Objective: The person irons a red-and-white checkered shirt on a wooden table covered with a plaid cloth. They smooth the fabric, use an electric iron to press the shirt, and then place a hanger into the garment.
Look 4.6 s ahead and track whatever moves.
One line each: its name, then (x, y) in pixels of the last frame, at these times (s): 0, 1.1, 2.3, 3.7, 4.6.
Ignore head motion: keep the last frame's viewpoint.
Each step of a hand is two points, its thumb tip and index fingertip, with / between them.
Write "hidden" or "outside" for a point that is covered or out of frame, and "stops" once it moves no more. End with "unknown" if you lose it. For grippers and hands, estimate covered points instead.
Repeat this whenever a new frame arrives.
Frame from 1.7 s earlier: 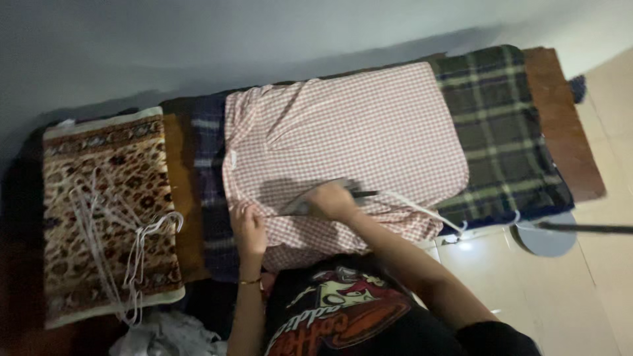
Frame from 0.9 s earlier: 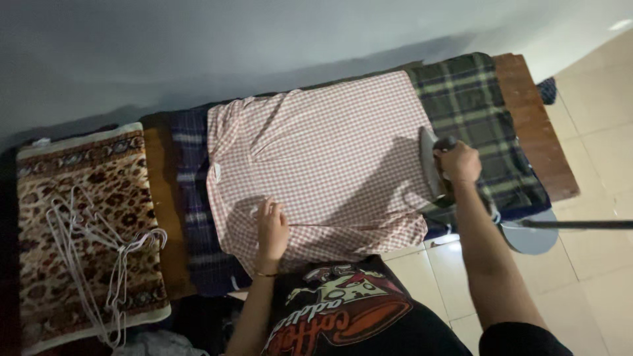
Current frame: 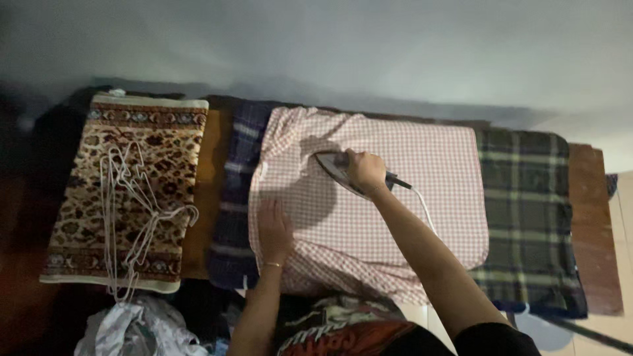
red-and-white checkered shirt: (368, 206) (368, 206) (368, 206) (369, 189) (360, 186)
electric iron: (348, 171) (472, 230) (463, 151) (303, 215) (341, 224)
left hand: (284, 212)/(277, 197) (290, 208)/(283, 189) (294, 207)/(286, 190) (254, 247)/(250, 246) (264, 251)/(259, 250)
right hand: (348, 163)/(349, 157) (468, 213)/(485, 213) (470, 137)/(481, 137) (286, 219)/(288, 211) (339, 228)/(346, 219)

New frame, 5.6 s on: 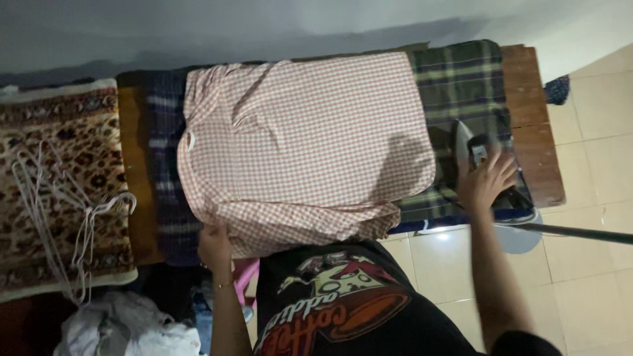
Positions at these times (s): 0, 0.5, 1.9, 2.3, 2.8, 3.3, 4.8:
red-and-white checkered shirt: (305, 150) (296, 150) (301, 140) (297, 137) (297, 146) (275, 141) (276, 98)
left hand: (223, 219)/(216, 228) (220, 217)/(224, 220) (230, 219)/(222, 212) (213, 218)/(216, 222) (206, 225)/(202, 229) (186, 155)/(185, 148) (205, 122)/(202, 115)
right hand: (461, 162)/(484, 154) (370, 245)/(373, 240) (397, 173)/(403, 169) (385, 189)/(387, 189) (391, 198)/(398, 206) (390, 171)/(399, 165) (393, 90)/(394, 90)

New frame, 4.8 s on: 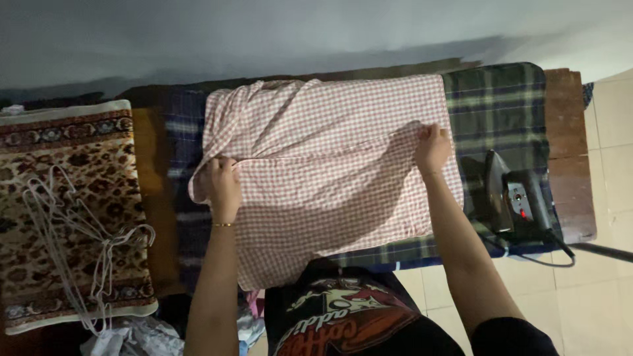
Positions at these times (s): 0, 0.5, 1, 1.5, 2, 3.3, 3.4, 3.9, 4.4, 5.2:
red-and-white checkered shirt: (326, 168) (324, 171) (335, 173) (335, 184) (347, 165) stops
electric iron: (516, 198) (516, 198) (516, 198) (516, 198) (516, 198) (426, 151) (427, 150) (420, 199) (428, 179) (433, 156)
left hand: (235, 169)/(233, 162) (329, 227)/(331, 209) (360, 237)/(358, 210) (419, 248)/(409, 216) (410, 243)/(406, 219) (370, 212)/(359, 197) (372, 212)/(359, 195) (371, 218)/(357, 200) (345, 213)/(335, 195) (317, 206)/(302, 184)
right hand: (426, 131)/(427, 131) (439, 212)/(450, 206) (432, 225)/(440, 218) (420, 218)/(427, 200) (465, 205)/(468, 176) (434, 153)/(439, 142) (438, 155)/(440, 144) (435, 201)/(435, 195) (441, 177)/(445, 173) (438, 143)/(453, 142)

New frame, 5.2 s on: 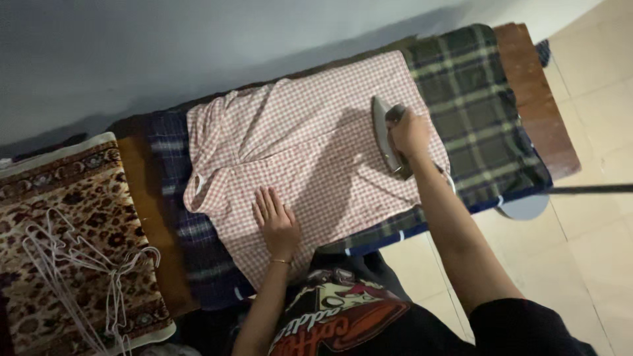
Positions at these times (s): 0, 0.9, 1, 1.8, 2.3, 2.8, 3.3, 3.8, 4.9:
red-and-white checkered shirt: (312, 163) (312, 163) (312, 163) (312, 163) (312, 163) (312, 163) (312, 163) (312, 163) (322, 154)
electric iron: (392, 138) (338, 149) (336, 166) (316, 174) (360, 160) (413, 157) (332, 220) (286, 171) (275, 223)
left hand: (287, 206)/(268, 188) (243, 199)/(229, 181) (243, 199)/(229, 180) (237, 199)/(226, 179) (237, 202)/(228, 182) (257, 187)/(254, 174) (314, 272)/(343, 254) (222, 212)/(218, 203) (250, 250)/(249, 252)
right hand: (388, 124)/(402, 121) (335, 135)/(349, 129) (331, 150)/(345, 144) (309, 156)/(327, 148) (358, 141)/(376, 142) (411, 136)/(430, 137) (324, 220)/(337, 208) (276, 160)/(288, 147) (277, 219)/(273, 213)

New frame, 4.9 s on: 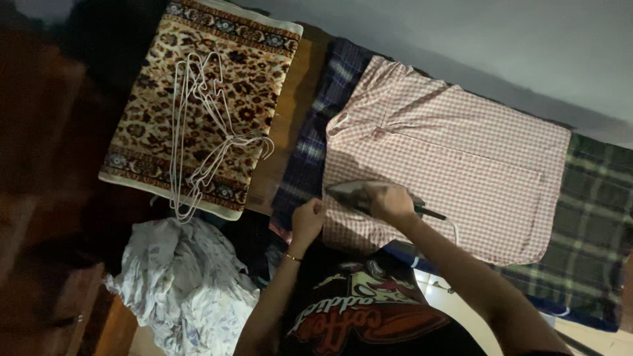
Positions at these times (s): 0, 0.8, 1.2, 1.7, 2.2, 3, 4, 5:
electric iron: (368, 198) (391, 213) (513, 239) (394, 194) (517, 201) (487, 207) (535, 205) (497, 211)
left hand: (325, 205)/(321, 205) (324, 206)/(319, 206) (324, 205)/(319, 203) (350, 169)/(354, 146) (348, 166)/(348, 142) (348, 165)/(351, 142) (345, 164)/(345, 142) (326, 167)/(326, 136)
right hand: (369, 195)/(368, 188) (396, 212)/(402, 204) (520, 225)/(528, 220) (405, 190)/(409, 183) (525, 184)/(541, 187) (508, 208)/(513, 207) (556, 201)/(564, 200) (508, 194)/(515, 192)

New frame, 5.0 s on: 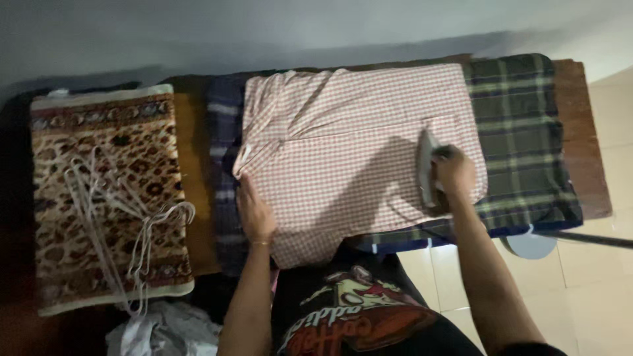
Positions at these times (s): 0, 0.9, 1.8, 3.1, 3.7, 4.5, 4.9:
red-and-white checkered shirt: (358, 158) (358, 158) (358, 158) (364, 135) (374, 223) (337, 146) (339, 157)
electric iron: (433, 172) (283, 182) (499, 185) hidden (502, 154) stops
left hand: (260, 199)/(246, 173) (243, 236)/(219, 217) (285, 212)/(270, 197) (227, 154)/(234, 178) (240, 305)/(246, 326) (256, 227)/(251, 223) (276, 154)/(269, 141)
right hand: (429, 156)/(435, 152) (272, 188)/(281, 178) (505, 175)/(519, 175) (543, 100)/(548, 96) (522, 240)/(519, 236) (429, 185)/(422, 184) (325, 96)/(318, 93)

